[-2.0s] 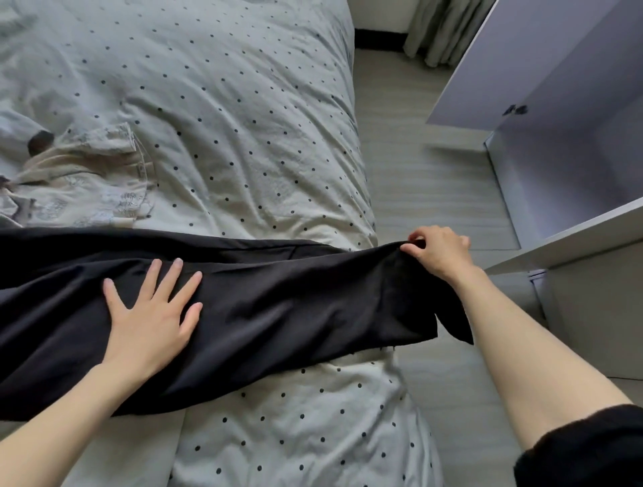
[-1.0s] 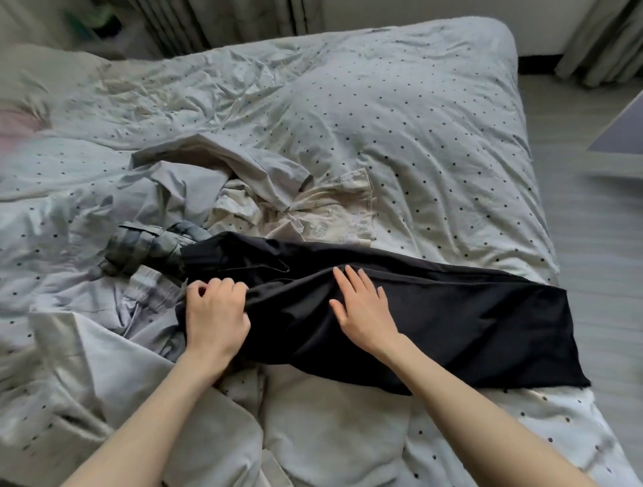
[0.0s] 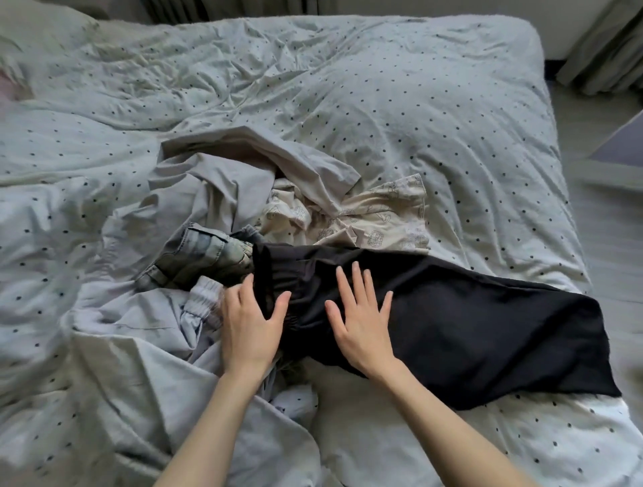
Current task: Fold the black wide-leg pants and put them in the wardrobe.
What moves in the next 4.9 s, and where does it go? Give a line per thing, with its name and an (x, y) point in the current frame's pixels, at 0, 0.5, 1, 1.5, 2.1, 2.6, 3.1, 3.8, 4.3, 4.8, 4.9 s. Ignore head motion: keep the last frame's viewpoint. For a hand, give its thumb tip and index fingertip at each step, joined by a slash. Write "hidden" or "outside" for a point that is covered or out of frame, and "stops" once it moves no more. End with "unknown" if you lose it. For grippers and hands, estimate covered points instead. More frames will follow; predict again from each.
black wide-leg pants: (422, 321) (420, 330) (426, 336) (381, 333) (431, 350) (409, 332) (400, 330) (450, 329) (488, 338) (458, 337) (453, 335)
left hand: (285, 295)/(248, 276) (290, 307)/(265, 284) (282, 274)/(273, 267) (146, 229)/(140, 215) (284, 250)/(267, 228) (235, 299)/(217, 283) (258, 308)/(247, 305) (299, 288)/(287, 283) (374, 336)/(386, 310) (337, 333)/(317, 308) (339, 334)/(318, 306)
right hand: (327, 300)/(338, 264) (305, 325)/(308, 286) (301, 333)/(305, 286) (189, 303)/(185, 235) (315, 265)/(277, 266) (310, 305)/(314, 291) (261, 335)/(282, 287) (319, 304)/(299, 306) (443, 324)/(438, 303) (411, 316)/(446, 298) (411, 310)/(429, 294)

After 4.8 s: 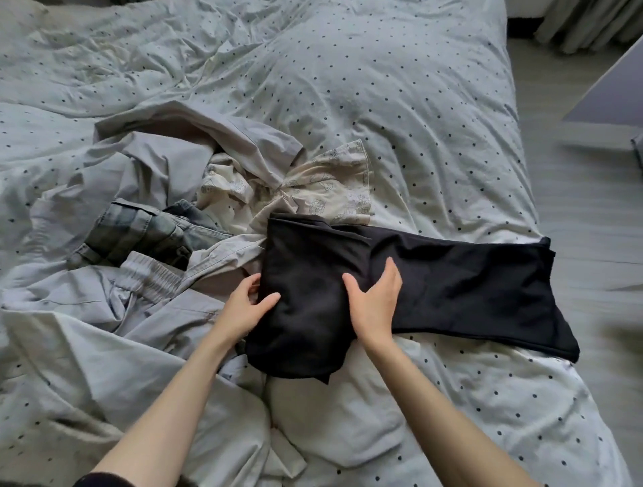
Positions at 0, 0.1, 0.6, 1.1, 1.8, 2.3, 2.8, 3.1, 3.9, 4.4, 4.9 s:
black wide-leg pants: (392, 291) (388, 290) (378, 284) (382, 290) (417, 298) (419, 300) (400, 298) (384, 295) (438, 305) (422, 304) (410, 347)
left hand: (277, 295)/(262, 274) (279, 296)/(263, 273) (283, 289)/(266, 273) (284, 302)/(277, 280) (358, 305)/(347, 278) (296, 275)/(279, 268) (324, 281)/(314, 265) (342, 267)/(309, 246) (423, 287)/(409, 279) (407, 290)/(393, 269) (392, 367)/(376, 347)
right hand: (343, 273)/(381, 256) (347, 268)/(369, 253) (318, 282)/(320, 256) (319, 335)/(313, 284) (384, 296)/(371, 278) (357, 331)/(361, 285) (358, 328)/(361, 279) (350, 313)/(351, 274) (437, 319)/(457, 295) (440, 324)/(446, 300) (400, 399)/(407, 353)

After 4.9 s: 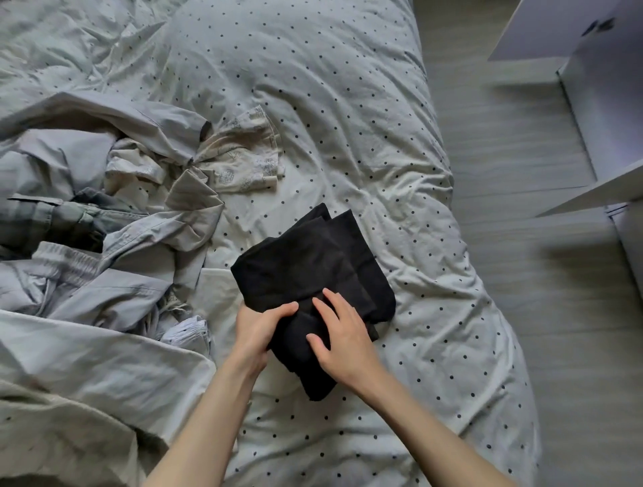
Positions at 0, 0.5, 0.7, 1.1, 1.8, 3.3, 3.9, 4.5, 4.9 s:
black wide-leg pants: (313, 286) (301, 303) (297, 305) (297, 305) (303, 303) (293, 309) (265, 326) (281, 322) (328, 291)
left hand: (298, 306)/(286, 292) (233, 304)/(241, 312) (244, 290)/(244, 283) (253, 284)/(248, 281) (259, 297)/(252, 287) (254, 272)/(240, 282) (217, 323)/(212, 323) (244, 327)/(253, 298) (294, 297)/(331, 272)
right hand: (306, 331)/(313, 292) (278, 366)/(294, 298) (271, 356)/(290, 300) (321, 288)/(346, 274) (334, 283)/(334, 279) (308, 318)/(307, 325) (254, 364)/(256, 328) (286, 296)/(282, 282) (349, 280)/(365, 262)

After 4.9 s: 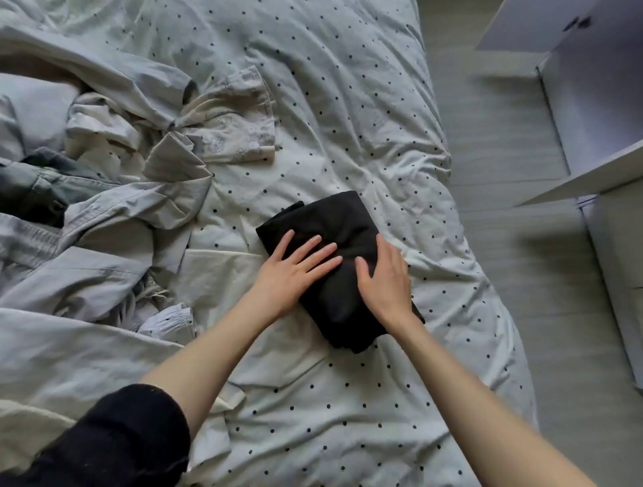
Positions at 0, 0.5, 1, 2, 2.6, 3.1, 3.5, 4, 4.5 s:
black wide-leg pants: (337, 269) (350, 256) (438, 311) outside outside hidden hidden hidden hidden
left hand: (299, 276)/(342, 249) (324, 253)/(337, 246) (402, 305)/(406, 308) outside outside outside unknown
right hand: (360, 258)/(374, 241) (328, 296)/(362, 250) (439, 341)/(438, 303) outside outside outside unknown

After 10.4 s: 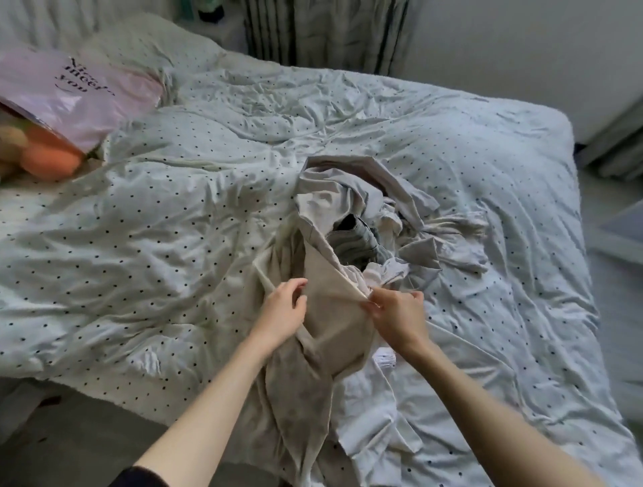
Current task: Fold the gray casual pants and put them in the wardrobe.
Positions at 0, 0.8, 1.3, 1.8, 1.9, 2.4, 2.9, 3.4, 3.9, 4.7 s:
gray drawstring casual pants: (352, 191) (352, 191) (428, 243) (617, 237) outside outside outside (627, 457) (569, 423) outside
cream pants: (321, 331) (432, 360) stops
left hand: (302, 294)/(306, 278) (412, 313)/(428, 288) (412, 262)/(418, 238) outside/(633, 231) outside outside outside outside outside/(578, 460) outside
right hand: (363, 295)/(367, 302) (473, 332)/(473, 362) (488, 267)/(482, 269) outside outside unknown

